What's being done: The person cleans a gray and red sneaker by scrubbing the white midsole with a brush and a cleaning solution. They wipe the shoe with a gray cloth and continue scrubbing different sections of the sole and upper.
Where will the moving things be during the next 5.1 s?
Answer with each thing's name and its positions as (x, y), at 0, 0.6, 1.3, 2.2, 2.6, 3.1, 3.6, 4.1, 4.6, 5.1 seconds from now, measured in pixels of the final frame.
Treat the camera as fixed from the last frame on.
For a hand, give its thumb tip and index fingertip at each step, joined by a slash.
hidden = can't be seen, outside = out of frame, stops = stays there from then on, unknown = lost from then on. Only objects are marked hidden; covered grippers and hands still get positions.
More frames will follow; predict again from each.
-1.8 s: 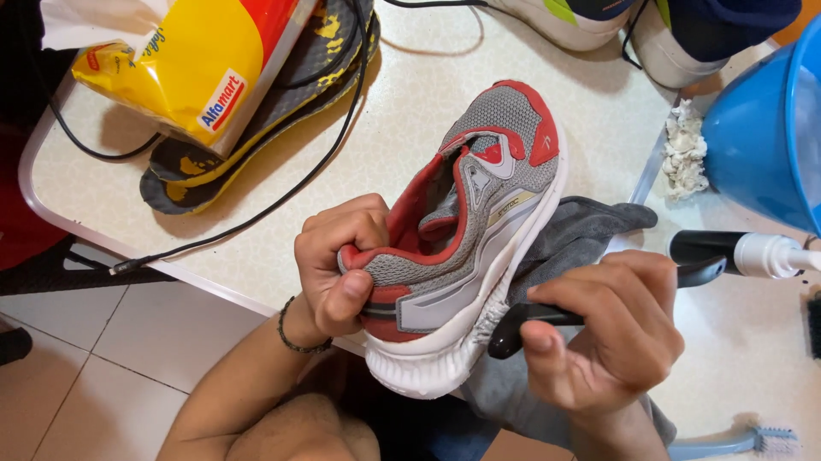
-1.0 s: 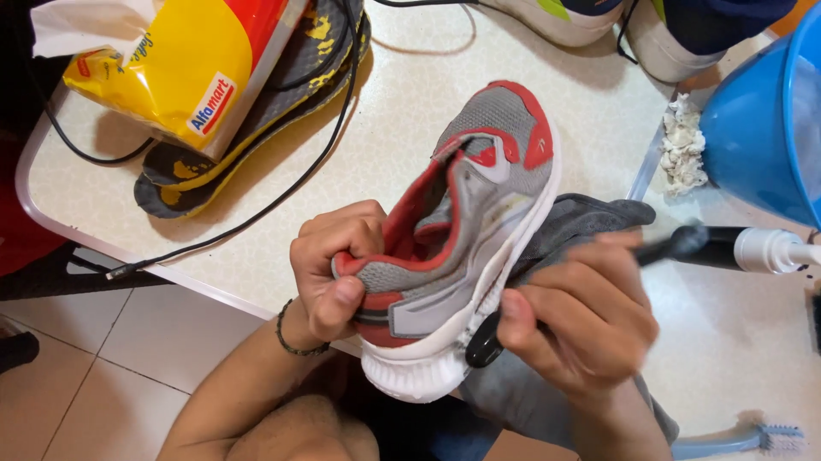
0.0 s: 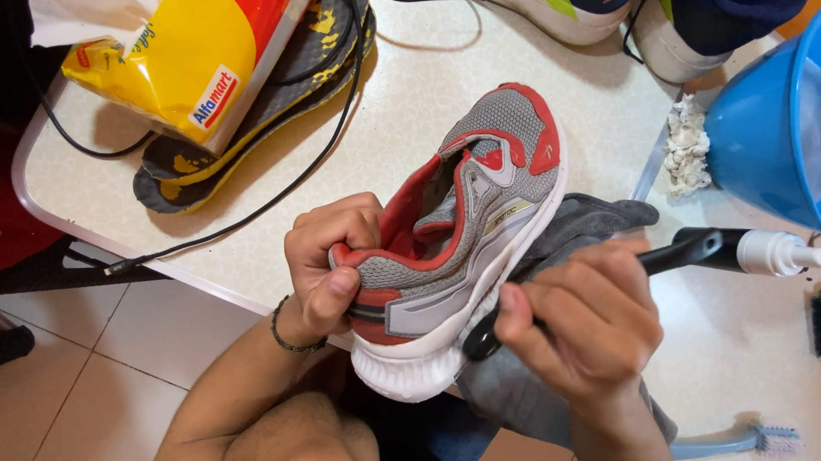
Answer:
black-handled scrub brush: (584, 287) (590, 255) (605, 266) (572, 285) (570, 285) (580, 272) (575, 268) (585, 274) (592, 281) (585, 277)
left hand: (355, 269)/(354, 269) (363, 274)/(358, 272) (359, 266)/(359, 269) (369, 273)/(364, 272) (358, 270)/(360, 271) (359, 267)/(361, 269) (361, 266)/(361, 268) (355, 263)/(366, 268) stops
right hand: (515, 272)/(528, 314) (514, 252)/(538, 288) (529, 258)/(550, 302) (504, 282)/(530, 321) (519, 283)/(523, 306) (515, 270)/(526, 299) (513, 265)/(531, 298) (540, 266)/(534, 291) (551, 276)/(534, 295) (533, 276)/(529, 297)

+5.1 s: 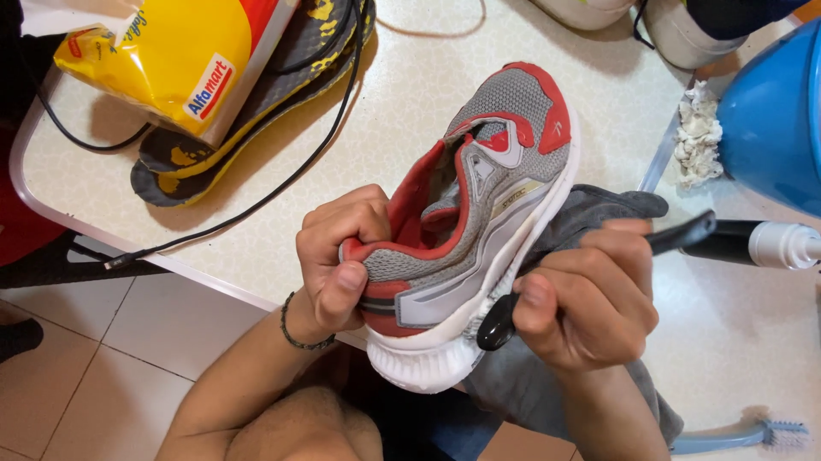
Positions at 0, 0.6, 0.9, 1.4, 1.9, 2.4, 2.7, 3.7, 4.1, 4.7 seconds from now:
black-handled scrub brush: (590, 271) (609, 284) (542, 294) (534, 295) (632, 332) (606, 278) (639, 332) (598, 294) (622, 306) (631, 287)
left hand: (360, 264)/(370, 263) (362, 259)/(369, 261) (362, 260)/(369, 260) (360, 258)/(368, 260) (364, 260)/(369, 262) (378, 272)/(373, 268) (374, 265)/(375, 264) (365, 259)/(369, 259) stops
right hand: (536, 271)/(532, 292) (540, 280)/(536, 300) (525, 253)/(526, 298) (526, 260)/(522, 303) (545, 320)/(544, 318) (532, 278)/(539, 305) (540, 327)/(544, 326) (531, 286)/(528, 307) (548, 294)/(543, 308) (571, 276)/(561, 301)

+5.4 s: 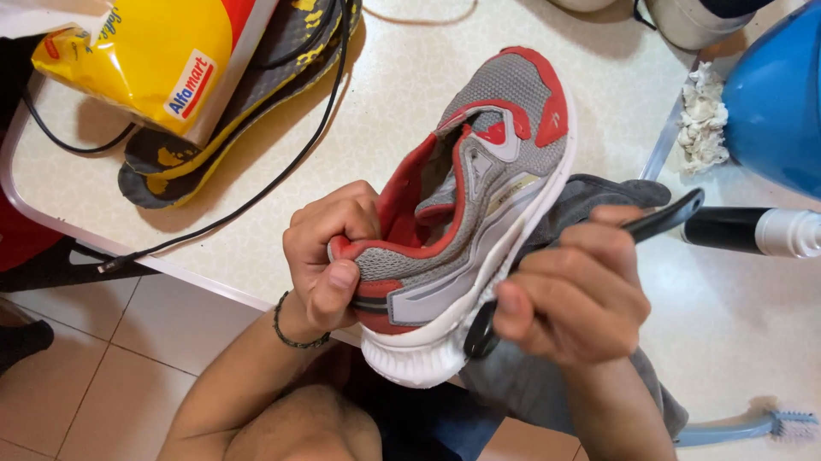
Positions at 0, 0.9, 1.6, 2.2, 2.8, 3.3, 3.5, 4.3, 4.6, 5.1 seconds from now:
gray and red sneaker: (466, 218) (461, 225) (458, 214) (459, 231) (459, 221) (457, 219) (454, 238) (455, 227) (453, 227) (448, 232)
black-handled scrub brush: (577, 262) (572, 273) (610, 256) (569, 291) (632, 233) (635, 231) (579, 277) (660, 202) (571, 285) (601, 286)
left hand: (350, 260)/(354, 260) (337, 256)/(350, 262) (329, 249)/(344, 258) (341, 254)/(346, 261) (333, 249)/(344, 257) (334, 251)/(342, 258) (321, 245)/(337, 260) stops
right hand: (506, 282)/(515, 295) (498, 298)/(509, 307) (530, 254)/(535, 289) (490, 290)/(504, 326) (555, 209)/(563, 266) (553, 204)/(561, 258) (503, 256)/(518, 304) (579, 186)/(577, 232) (495, 297)/(495, 294) (488, 286)/(519, 291)

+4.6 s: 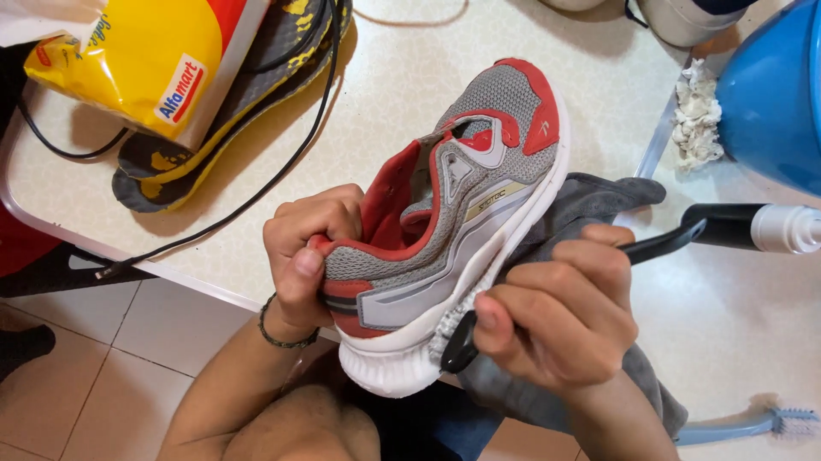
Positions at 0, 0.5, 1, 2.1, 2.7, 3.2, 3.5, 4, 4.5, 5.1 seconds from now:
gray and red sneaker: (449, 227) (444, 231) (446, 231) (449, 232) (453, 228) (450, 230) (460, 230) stops
black-handled scrub brush: (567, 283) (587, 284) (596, 249) (598, 259) (578, 283) (568, 293) (641, 214) (622, 239) (603, 269) (572, 332)
left hand: (320, 245)/(339, 264) (315, 241)/(334, 260) (310, 242)/(333, 262) (311, 245)/(338, 264) (316, 250)/(341, 265) (320, 246)/(341, 262) (325, 249)/(348, 266) (332, 258)/(351, 269) (329, 255)/(349, 267) (338, 259)/(350, 269)
right hand: (491, 296)/(492, 293) (484, 286)/(516, 290) (503, 250)/(563, 262) (500, 264)/(554, 268) (511, 269)/(535, 278) (482, 287)/(521, 296) (556, 190)/(588, 221) (539, 226)/(575, 250) (514, 258)/(556, 269) (458, 322)/(508, 328)

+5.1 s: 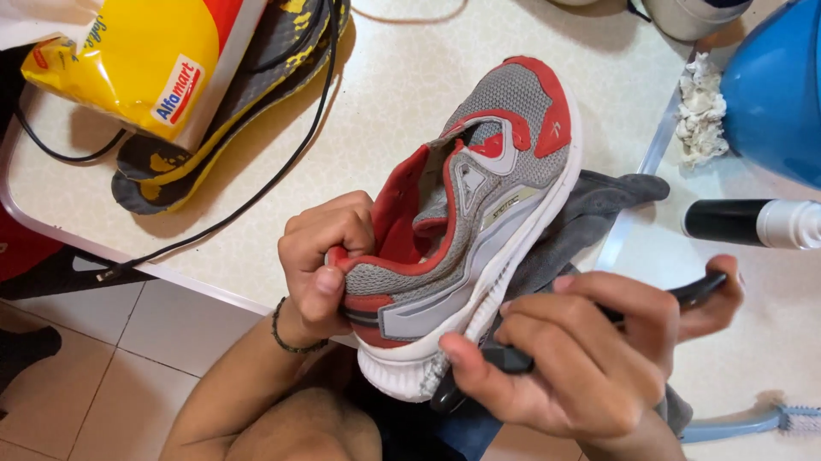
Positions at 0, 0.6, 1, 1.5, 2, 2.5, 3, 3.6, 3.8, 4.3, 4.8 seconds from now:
black-handled scrub brush: (573, 333) (614, 253) (588, 279) (696, 157) (593, 185) stops
gray cloth: (552, 295) (552, 295) (552, 295) (552, 295) (569, 320) (588, 310) (532, 323) (557, 331) (558, 336) (571, 338) (567, 337)
left hand: (335, 261)/(349, 270) (329, 257)/(346, 265) (326, 256)/(344, 265) (330, 266)/(342, 271) (329, 265)/(346, 269) (339, 268)/(353, 271) (338, 261)/(354, 266) (334, 249)/(344, 262) (339, 249)/(350, 261) (356, 264)/(361, 270) (359, 267)/(362, 270)
right hand: (458, 322)/(508, 327) (529, 232)/(558, 265) (498, 255)/(534, 282) (632, 138)/(649, 158) (592, 214)/(630, 189) (624, 215)/(664, 180) (551, 252)/(530, 216) (480, 395)/(450, 350) (473, 411)/(438, 353) (503, 419)/(484, 405) (475, 431)/(448, 388)

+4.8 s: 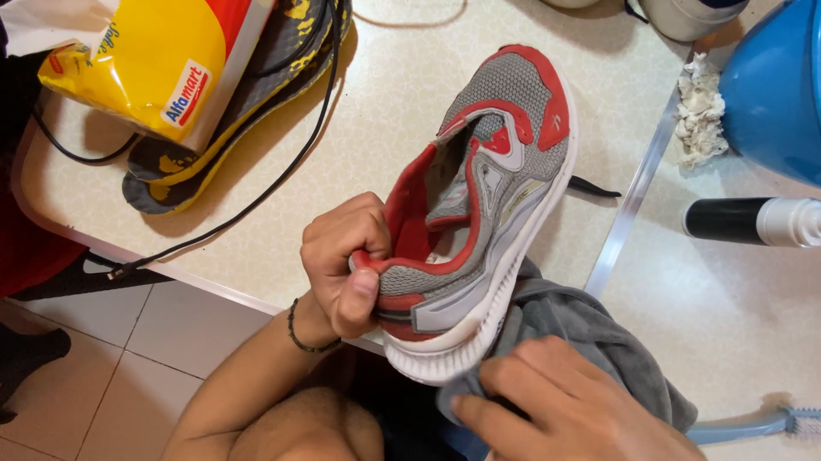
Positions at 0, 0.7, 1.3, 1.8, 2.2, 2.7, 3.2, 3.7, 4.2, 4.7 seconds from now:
gray and red sneaker: (472, 216) (455, 206) (458, 213) (456, 209) (468, 214) (458, 206) (442, 198) (432, 186) stops
gray cloth: (564, 333) (531, 328) (527, 329) (523, 326) (536, 333) (531, 331) (539, 337) (546, 310) (546, 310) (541, 306)
left hand: (360, 264)/(364, 269) (323, 238)/(351, 254) (339, 249)/(346, 259) (332, 243)/(346, 257) (345, 256)/(355, 265) (333, 245)/(352, 258) (302, 222)/(336, 238) (287, 199)/(332, 214) stops
right hand: (476, 428)/(449, 385) (541, 375)/(500, 335) (511, 336)/(473, 288) (509, 348)/(475, 313) (563, 325)/(527, 298) (556, 348)/(511, 328) (614, 344)/(576, 314) (631, 328)/(632, 252) (626, 318)/(650, 234) (614, 229)/(624, 183)

